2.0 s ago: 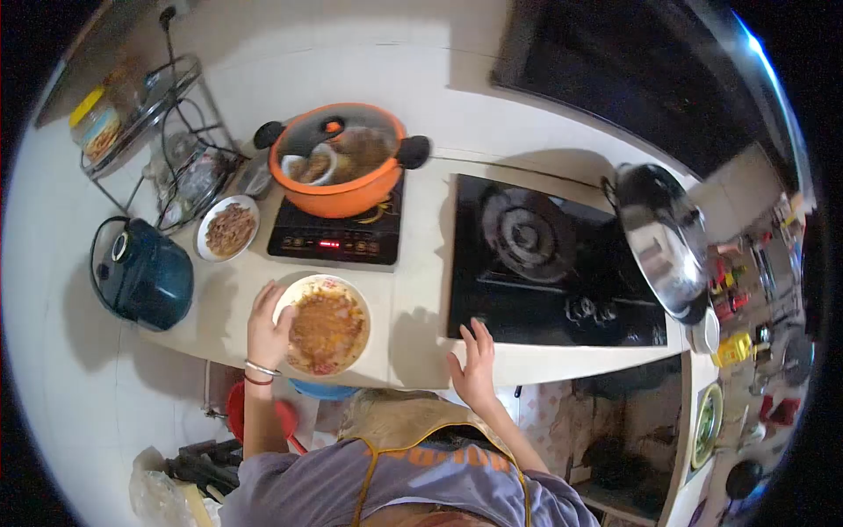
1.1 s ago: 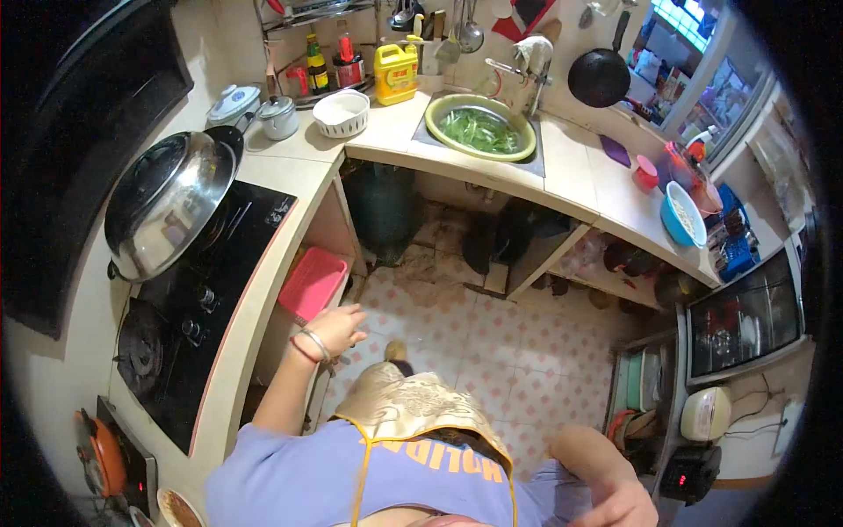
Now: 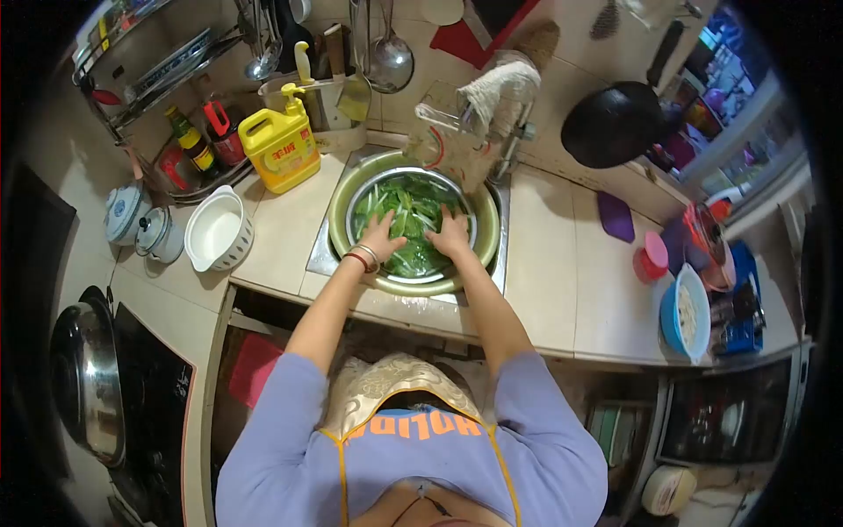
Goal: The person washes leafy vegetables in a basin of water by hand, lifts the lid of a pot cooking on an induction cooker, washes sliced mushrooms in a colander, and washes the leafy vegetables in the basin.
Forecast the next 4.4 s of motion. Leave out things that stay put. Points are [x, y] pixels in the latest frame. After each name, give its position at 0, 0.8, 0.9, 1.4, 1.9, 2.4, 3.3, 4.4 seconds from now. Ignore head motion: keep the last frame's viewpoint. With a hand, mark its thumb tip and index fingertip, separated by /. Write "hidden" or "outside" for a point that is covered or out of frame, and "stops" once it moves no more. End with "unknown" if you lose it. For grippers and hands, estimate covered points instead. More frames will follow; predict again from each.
left hand: [405, 243]/[389, 210] [393, 228]/[381, 196] [394, 232]/[385, 195] [393, 252]/[404, 222] [404, 233]/[390, 199] [392, 260]/[396, 234] [399, 249]/[402, 222] [400, 257]/[401, 238]
right hand: [425, 234]/[446, 204] [428, 229]/[448, 215] [426, 233]/[450, 213] [417, 256]/[428, 240] [423, 219]/[450, 194] [427, 252]/[429, 234] [418, 268]/[428, 239] [415, 262]/[422, 238]

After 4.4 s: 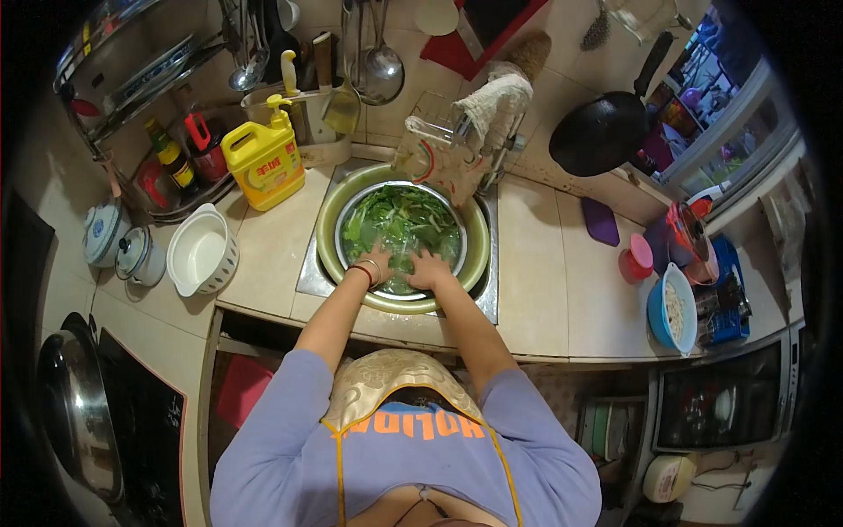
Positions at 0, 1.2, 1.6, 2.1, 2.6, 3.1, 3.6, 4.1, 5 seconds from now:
left hand: [391, 273]/[390, 254] [389, 263]/[385, 243] [380, 240]/[379, 218] [387, 281]/[396, 240] [386, 244]/[386, 223] [395, 277]/[394, 237] [394, 271]/[400, 232] [381, 264]/[380, 234] [397, 269]/[388, 263]
right hand: [406, 277]/[412, 253] [417, 274]/[416, 248] [421, 249]/[435, 220] [409, 287]/[411, 250] [419, 256]/[424, 226] [408, 278]/[420, 240] [421, 240]/[414, 227] [650, 263]/[649, 260] [687, 294]/[686, 296]

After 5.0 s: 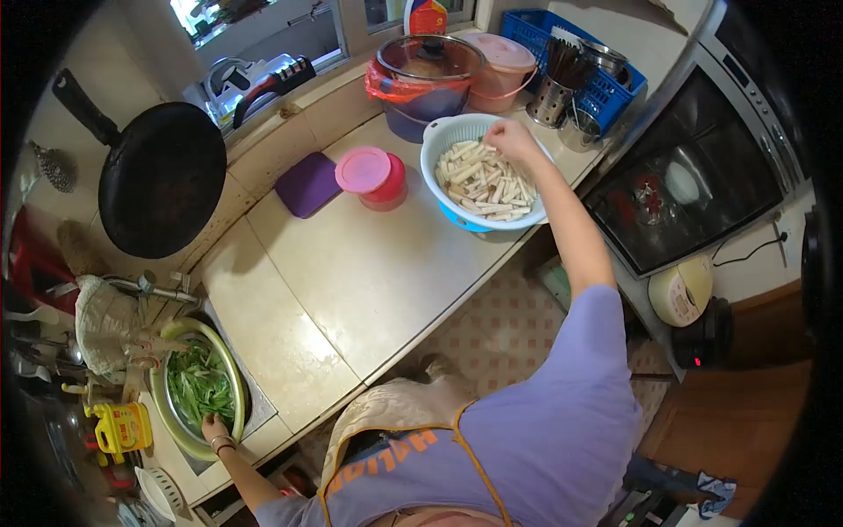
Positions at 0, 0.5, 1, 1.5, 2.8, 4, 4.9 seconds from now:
white plastic colander: [487, 173] [487, 173] [487, 173] [487, 177] [276, 357] stops
blue plastic basin: [473, 204] [473, 204] [473, 204] [478, 207] [286, 357] stops
sliced white mushrooms: [485, 180] [485, 180] [485, 180] [482, 180] [265, 378] [278, 362] [285, 364]
left hand: [216, 414]/[212, 411] [215, 417]/[209, 415] [209, 414]/[206, 415] [208, 416]/[203, 413] [276, 408]/[248, 347] [292, 400]/[268, 336] [288, 375]/[263, 326]
right hand: [482, 140]/[486, 141] [419, 72]/[419, 71] [433, 75]/[430, 70] [539, 192]/[538, 171] [308, 362]/[272, 321] [330, 390]/[275, 335] [298, 363]/[261, 324]

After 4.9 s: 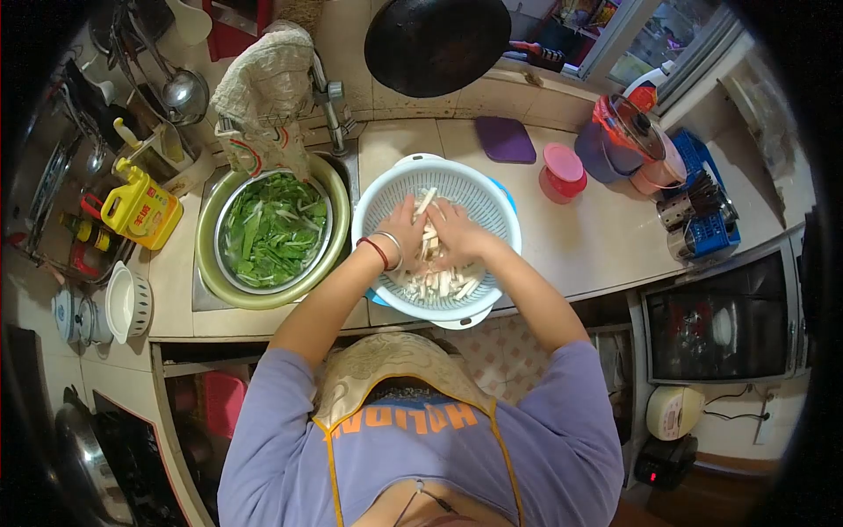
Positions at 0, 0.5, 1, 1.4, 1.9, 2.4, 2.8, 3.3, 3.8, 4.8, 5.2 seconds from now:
white plastic colander: [436, 240] [436, 240] [436, 240] [436, 240] [436, 240] [434, 244] [436, 240] [382, 213] [230, 250] [230, 255] [278, 243]
blue plastic basin: [437, 246] [437, 246] [437, 246] [437, 246] [437, 246] [437, 246] [433, 249] [459, 244] [368, 206] [377, 165] [396, 238]
sliced white mushrooms: [433, 253] [438, 253] [431, 255] [432, 254] [432, 259] [429, 251] [430, 248] [382, 224] [235, 261] [236, 267] [280, 254]
left hand: [417, 266]/[425, 210] [424, 244]/[438, 196] [425, 263]/[418, 218] [428, 262]/[422, 215] [420, 261]/[424, 208] [387, 210]/[375, 191] [369, 202]/[355, 192] [291, 210]/[297, 202] [177, 274]/[182, 267] [180, 279]/[183, 276] [201, 260]/[208, 257]
right hand: [440, 261]/[431, 207] [452, 238]/[458, 210] [435, 276]/[431, 216] [438, 274]/[432, 217] [442, 246]/[434, 216] [512, 229]/[521, 215] [522, 252]/[507, 251] [501, 239]/[500, 244] [412, 178]/[422, 180] [346, 150]/[363, 151] [402, 255]/[408, 261]

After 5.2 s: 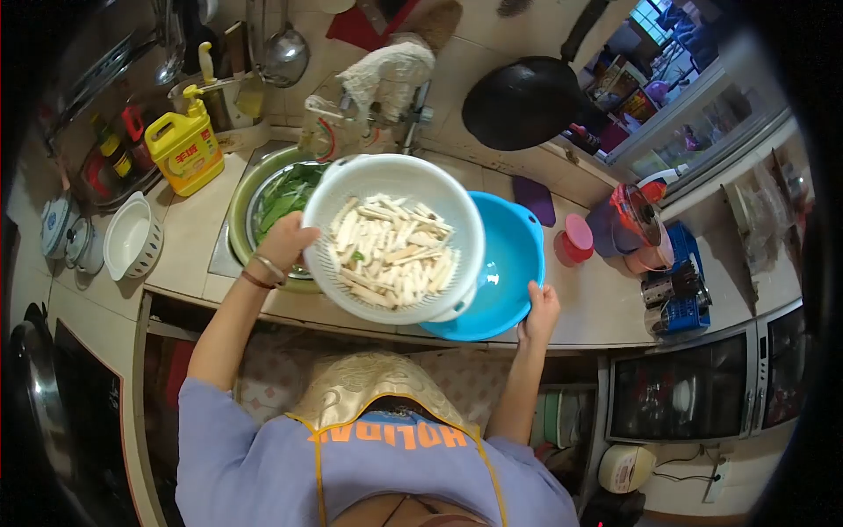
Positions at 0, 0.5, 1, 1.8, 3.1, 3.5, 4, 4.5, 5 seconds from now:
white plastic colander: [393, 238] [531, 302] [609, 308] stops
blue plastic basin: [482, 266] [510, 312] [587, 314] stops
leafy green vegetables: [287, 200] [287, 200] [302, 215] [336, 221] [306, 198] [302, 205] [337, 224] [348, 224] [349, 230]
sliced white mushrooms: [390, 250] [519, 309] [602, 313] stops
left hand: [319, 228]/[321, 227] [477, 263]/[473, 248] [285, 252]/[281, 224] [279, 254]/[282, 235] [304, 244]/[312, 229] [320, 246]/[325, 227] [320, 243]/[333, 215] [330, 245]/[326, 225] [323, 237]/[325, 234]
right hand: [531, 283]/[532, 289] [572, 342]/[564, 331] [549, 310]/[552, 307] [338, 232]/[340, 225] [354, 252]/[361, 226] [331, 234]/[339, 231] [381, 225]/[393, 193] [363, 211]/[346, 169] [351, 211]/[351, 198]

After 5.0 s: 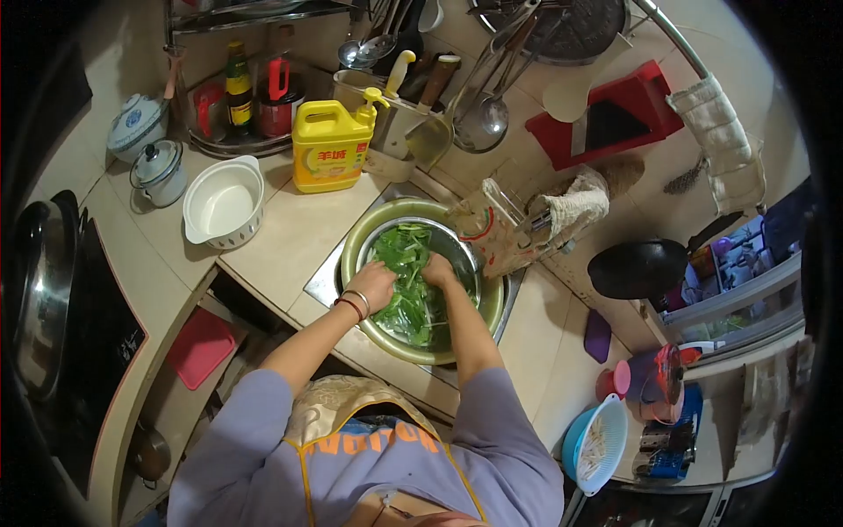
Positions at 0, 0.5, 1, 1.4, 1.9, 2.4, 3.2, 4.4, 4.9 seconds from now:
white plastic colander: [601, 444] [601, 444] [601, 444] [601, 444] [601, 444] [601, 444] [600, 433] [563, 402] [564, 401]
blue plastic basin: [580, 443] [580, 443] [580, 443] [580, 443] [580, 443] [580, 443] [579, 429] [540, 406] [539, 405]
sliced white mushrooms: [593, 445] [593, 445] [593, 445] [593, 445] [593, 445] [593, 445] [593, 438] [554, 406] [553, 406]
right hand: [419, 270]/[423, 258] [449, 277]/[467, 246] [418, 319]/[435, 272] [424, 308]/[427, 299] [442, 297]/[450, 270] [558, 350]/[564, 346] [581, 419]/[585, 420] [577, 441]/[586, 446] [578, 439]/[591, 441]

